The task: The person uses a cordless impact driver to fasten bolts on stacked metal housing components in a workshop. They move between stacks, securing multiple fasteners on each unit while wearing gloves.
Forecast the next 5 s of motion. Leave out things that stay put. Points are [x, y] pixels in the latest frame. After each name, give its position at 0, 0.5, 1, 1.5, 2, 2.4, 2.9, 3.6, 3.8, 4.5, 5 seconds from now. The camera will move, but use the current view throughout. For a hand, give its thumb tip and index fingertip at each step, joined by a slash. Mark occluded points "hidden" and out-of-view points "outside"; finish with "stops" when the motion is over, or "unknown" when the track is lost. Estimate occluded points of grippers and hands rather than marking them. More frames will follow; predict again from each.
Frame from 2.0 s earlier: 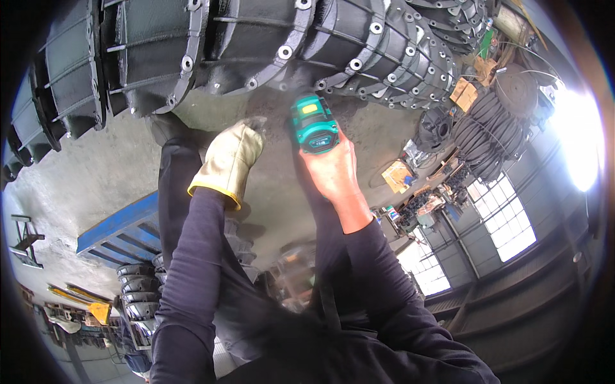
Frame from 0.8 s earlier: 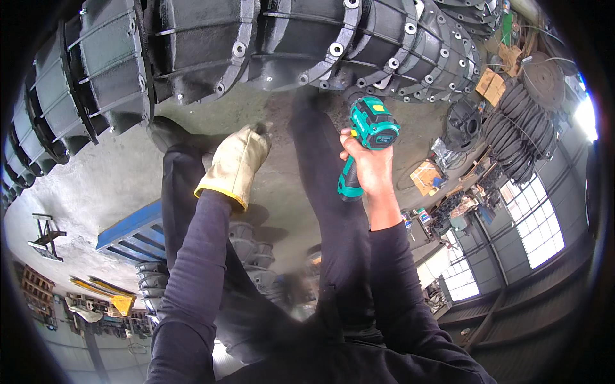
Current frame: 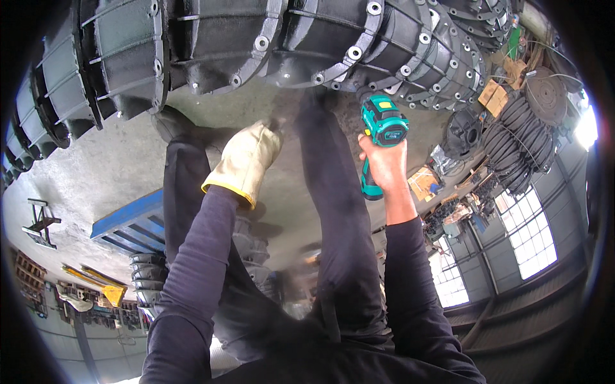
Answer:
teal cordless impact driver: [381, 130] [373, 130] [397, 151] [439, 51] [441, 44] [457, 35] [455, 34] [452, 31] [458, 30] outside outside
left hand: [275, 136]/[274, 128] [274, 136]/[270, 128] [281, 140]/[280, 129] [274, 137]/[273, 135] [272, 135]/[273, 133] [277, 136]/[279, 133] [284, 138]/[284, 125] [283, 138]/[281, 125] [281, 136]/[280, 125] [272, 137]/[277, 128] [272, 126]/[280, 113]
right hand: [359, 136]/[364, 137] [358, 141]/[359, 138] [375, 154]/[380, 134] [414, 50]/[413, 45] [417, 41]/[417, 38] [430, 38]/[435, 35] [430, 40]/[434, 35] [435, 42]/[429, 29] [446, 45]/[437, 32] [393, 8]/outside outside

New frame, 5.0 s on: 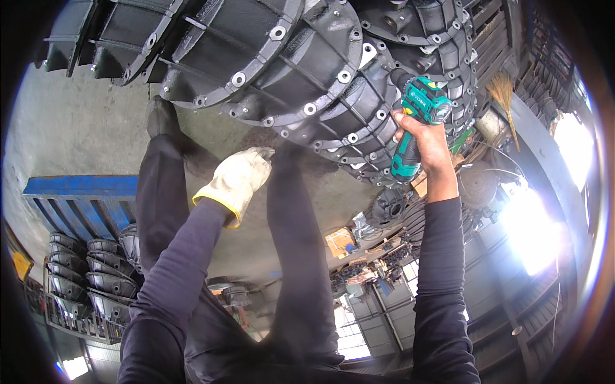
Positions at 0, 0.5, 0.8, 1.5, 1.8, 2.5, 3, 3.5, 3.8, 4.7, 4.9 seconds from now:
teal cordless impact driver: [419, 113] [421, 107] [422, 106] [422, 104] [438, 119] [398, 65] [400, 55] [403, 48] [403, 47] [436, 66] [375, 148]
left hand: [261, 163]/[269, 155] [268, 166]/[272, 156] [267, 163]/[272, 155] [264, 163]/[271, 157] [262, 170]/[266, 160] [254, 164]/[258, 163] [261, 162]/[267, 153] [269, 159]/[275, 150] [260, 151]/[276, 147] [260, 168]/[267, 156] [259, 168]/[264, 156]
right hand: [398, 117]/[400, 108] [401, 114]/[404, 108] [402, 115]/[405, 109] [405, 113]/[405, 108] [421, 135]/[417, 116] [374, 77]/[370, 66] [373, 68]/[374, 60] [380, 66]/[383, 63] [382, 67]/[384, 64] [409, 90]/[398, 68] [353, 170]/[348, 143]

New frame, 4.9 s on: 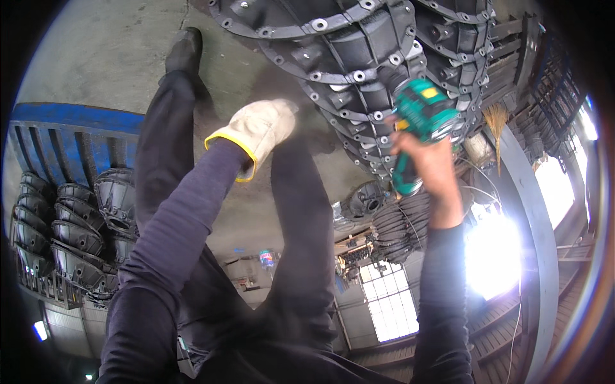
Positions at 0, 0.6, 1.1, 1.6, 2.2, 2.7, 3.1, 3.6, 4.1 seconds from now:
teal cordless impact driver: [420, 120] [353, 109] [357, 98] [356, 99] [353, 94] [383, 133] [321, 47] [319, 34] [331, 37]
left hand: [285, 121]/[291, 112] [277, 121]/[280, 122] [279, 115]/[280, 118] [281, 111]/[284, 112] [279, 111]/[281, 113] [276, 113]/[278, 111] [273, 108]/[276, 105] [273, 98]/[277, 91] [271, 89]/[274, 92]
right hand: [398, 134]/[395, 111] [330, 123]/[332, 107] [334, 115]/[337, 109] [336, 116]/[344, 113] [336, 112]/[342, 109] [354, 151]/[355, 125] [292, 73]/[296, 64] [291, 63]/[297, 60] [313, 67]/[321, 64]

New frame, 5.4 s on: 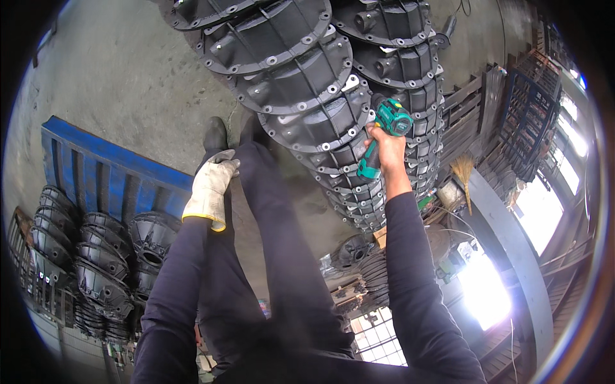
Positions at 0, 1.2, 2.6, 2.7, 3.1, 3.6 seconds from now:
teal cordless impact driver: [387, 126] [381, 128] [393, 137] stops
left hand: [236, 161]/[235, 154] [256, 151]/[255, 144] [257, 143]/[260, 138] [257, 143]/[262, 138] [256, 144]/[262, 139] [251, 147]/[257, 144]
right hand: [371, 129]/[370, 123] [364, 131]/[368, 128] [377, 146]/[379, 143] [377, 146]/[379, 144] [378, 143]/[378, 142] [384, 152]/[385, 145]

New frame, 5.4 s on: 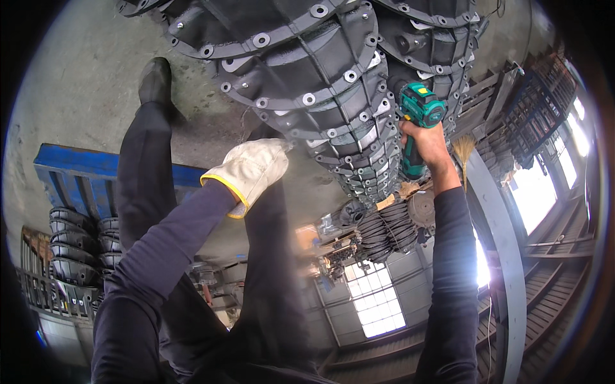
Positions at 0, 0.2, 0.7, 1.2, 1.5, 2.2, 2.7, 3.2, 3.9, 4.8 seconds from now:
teal cordless impact driver: [419, 115] [419, 115] [424, 119] [337, 169] [325, 169] [318, 161] [320, 160] [320, 160] [326, 180] [299, 134]
left hand: [278, 161]/[283, 150] [279, 159]/[285, 148] [271, 157]/[273, 153] [258, 159]/[264, 146] [258, 161]/[261, 154] [263, 162]/[265, 157] [265, 163]/[265, 159] [265, 161]/[265, 157] [259, 154]/[260, 150] [251, 154]/[254, 150]
right hand: [400, 125]/[403, 120] [402, 124]/[402, 121] [408, 132]/[406, 123] [317, 182]/[318, 165] [306, 180]/[307, 165] [305, 174]/[316, 166] [310, 171]/[316, 171] [307, 175]/[317, 167] [309, 197]/[309, 184] [278, 150]/[286, 144]

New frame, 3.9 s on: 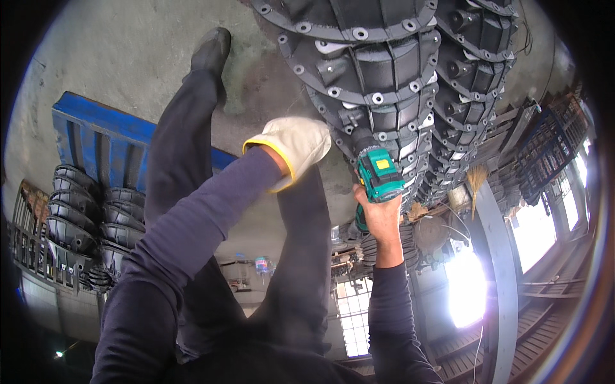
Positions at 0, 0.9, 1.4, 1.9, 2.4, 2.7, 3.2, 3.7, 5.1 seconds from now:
teal cordless impact driver: [377, 177] [365, 127] [365, 126] [367, 125] [366, 122] [366, 126] [432, 154] [460, 105] [473, 88]
left hand: [315, 142]/[315, 139] [310, 140]/[312, 137] [320, 136]/[319, 135] [319, 136]/[319, 134] [313, 139]/[311, 139] [314, 137]/[312, 137] [312, 141]/[303, 144] [307, 135]/[301, 135] [313, 136]/[308, 136]
right hand: [358, 192]/[359, 179] [343, 139]/[349, 135] [347, 144]/[359, 133] [348, 141]/[362, 137] [351, 148]/[359, 140] [345, 147]/[352, 147] [403, 157]/[414, 141] [442, 99]/[441, 92] [455, 95]/[454, 92]

